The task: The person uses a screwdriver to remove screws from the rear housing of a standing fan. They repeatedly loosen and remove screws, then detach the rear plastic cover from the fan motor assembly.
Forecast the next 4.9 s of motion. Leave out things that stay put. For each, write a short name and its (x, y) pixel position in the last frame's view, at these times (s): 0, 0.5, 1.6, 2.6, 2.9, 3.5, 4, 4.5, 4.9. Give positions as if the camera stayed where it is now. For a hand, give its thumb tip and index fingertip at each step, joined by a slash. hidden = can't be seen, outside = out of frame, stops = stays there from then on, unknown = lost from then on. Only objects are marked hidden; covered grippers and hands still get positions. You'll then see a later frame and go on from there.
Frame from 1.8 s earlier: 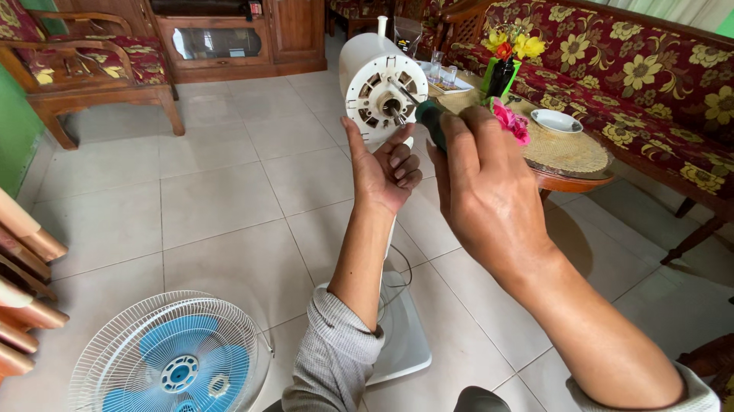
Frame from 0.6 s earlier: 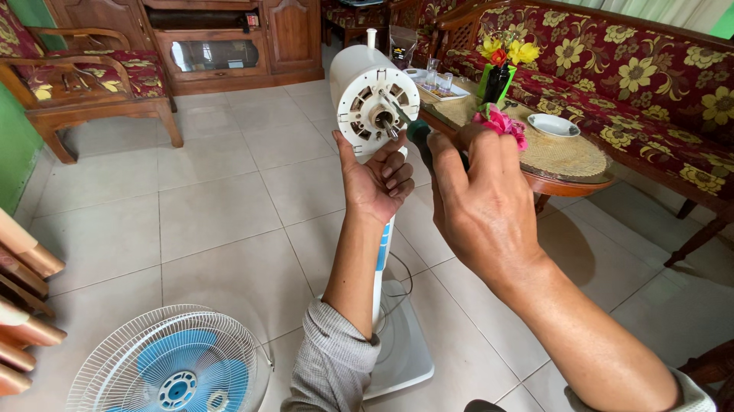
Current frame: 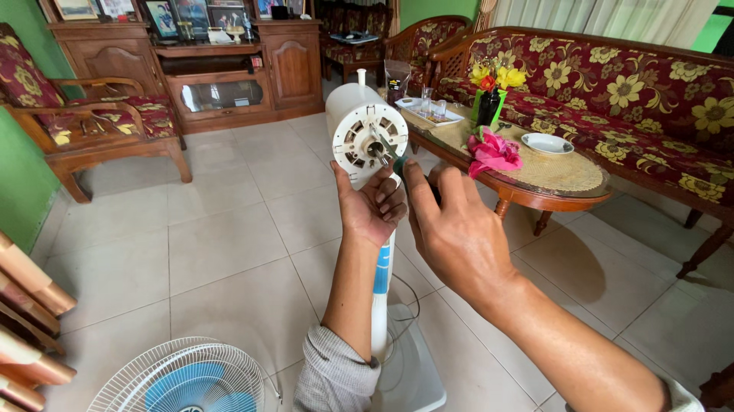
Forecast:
green-handled screwdriver: (401, 167) (402, 165) (406, 166) (406, 168) (407, 169) (412, 167) stops
left hand: (329, 162)/(392, 168) (330, 163)/(394, 164) (325, 161)/(396, 163) (328, 161)/(397, 164) (327, 161)/(393, 163) (359, 154)/(386, 166) (354, 139)/(356, 123) (341, 151)/(348, 152) (345, 158)/(344, 157)
right hand: (415, 205)/(413, 159) (417, 204)/(417, 162) (417, 194)/(428, 166) (415, 201)/(424, 176) (406, 199)/(429, 165) (416, 187)/(437, 165) (420, 194)/(432, 165) (426, 194)/(439, 179) (423, 193)/(437, 181)

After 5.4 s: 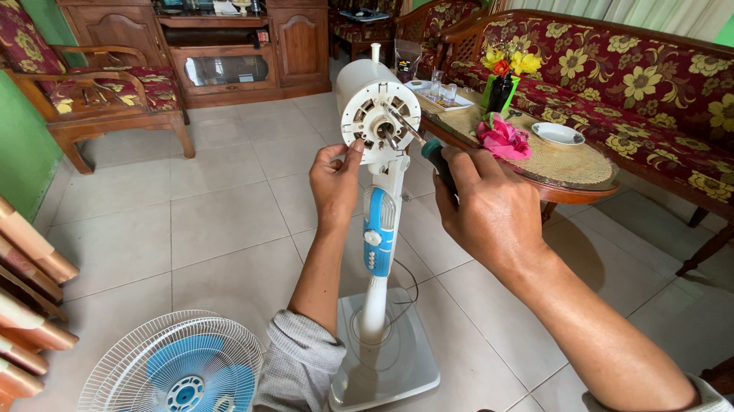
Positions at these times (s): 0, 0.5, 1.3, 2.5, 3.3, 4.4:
left hand: (359, 143)/(349, 149) (366, 149)/(356, 154) (365, 150)/(356, 155) (364, 151)/(356, 156) (355, 125)/(405, 139) (367, 113)/(414, 123)
right hand: (438, 177)/(452, 160) (438, 176)/(449, 157) (431, 163)/(455, 164) (439, 186)/(439, 140) (434, 169)/(449, 143) (443, 177)/(458, 155)

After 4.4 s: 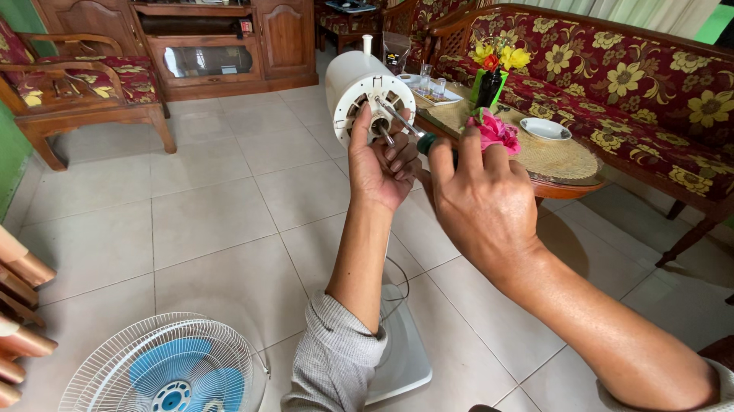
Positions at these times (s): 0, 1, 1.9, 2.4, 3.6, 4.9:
green-handled screwdriver: (425, 143) (444, 149) (490, 273) (417, 345) outside outside
left hand: (361, 106)/(408, 117) (364, 116)/(411, 129) (304, 256)/(310, 265) (254, 364)/(257, 366) (271, 382)/(264, 375) (286, 370)/(283, 372)
right hand: (439, 172)/(455, 150) (453, 163)/(473, 158) (513, 281)/(511, 292) (431, 340)/(427, 348) outside outside

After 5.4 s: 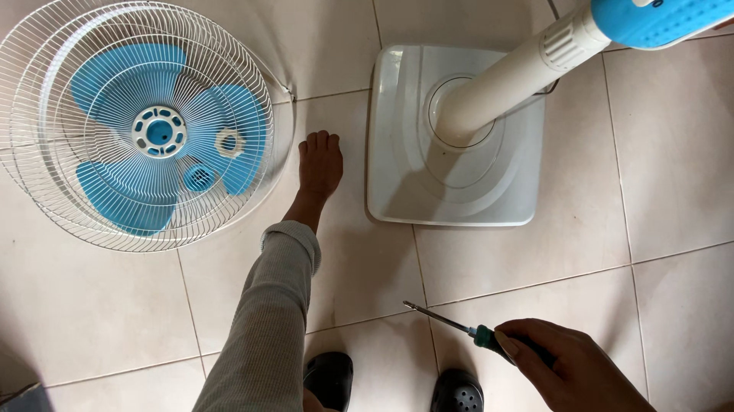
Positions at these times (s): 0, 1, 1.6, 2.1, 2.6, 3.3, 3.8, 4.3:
green-handled screwdriver: (484, 336) (559, 339) hidden hidden hidden hidden hidden hidden
left hand: (334, 150)/(334, 142) (326, 184)/(344, 186) unknown
right hand: (507, 345)/(505, 344) outside/(582, 348) unknown

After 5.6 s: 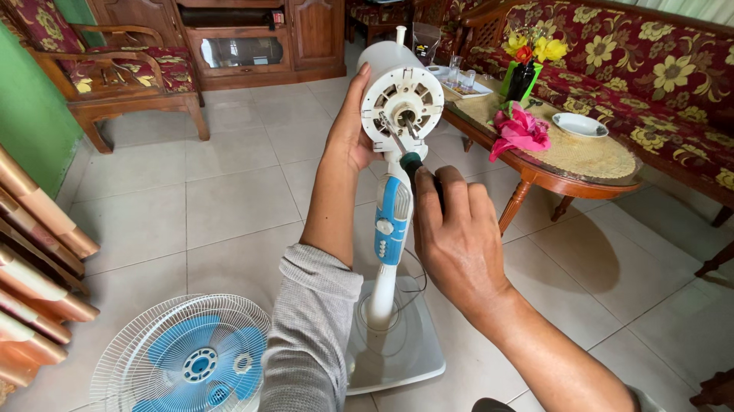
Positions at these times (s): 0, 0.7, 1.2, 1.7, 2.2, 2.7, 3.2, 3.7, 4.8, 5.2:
right hand: (425, 205)/(425, 167) (401, 209)/(429, 159) (406, 205)/(440, 164) (403, 208)/(439, 167) (409, 204)/(444, 155) (421, 201)/(443, 163) (413, 196)/(444, 165) (410, 199)/(433, 166) (416, 206)/(404, 169) (420, 208)/(419, 167)

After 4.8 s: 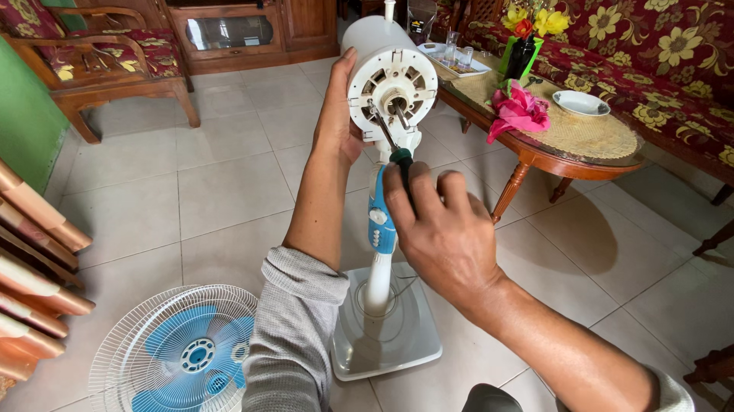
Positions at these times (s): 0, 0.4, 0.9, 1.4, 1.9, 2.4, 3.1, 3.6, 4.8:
green-handled screwdriver: (400, 157) (402, 154) (406, 157) (403, 161) (407, 156) (409, 148) (395, 149) stops
left hand: (348, 52)/(376, 64) (348, 52)/(376, 64) (351, 54)/(375, 67) (348, 55)/(373, 65) (349, 56)/(373, 66) (348, 47)/(377, 57) (337, 57)/(355, 70) (371, 113)/(383, 132) (339, 61)/(369, 63)
right hand: (405, 199)/(391, 159) (410, 200)/(408, 156) (413, 203)/(413, 160) (400, 200)/(417, 151) (424, 200)/(424, 160) (431, 192)/(426, 148) (415, 195)/(400, 167) (410, 203)/(392, 162) (400, 193)/(394, 149)

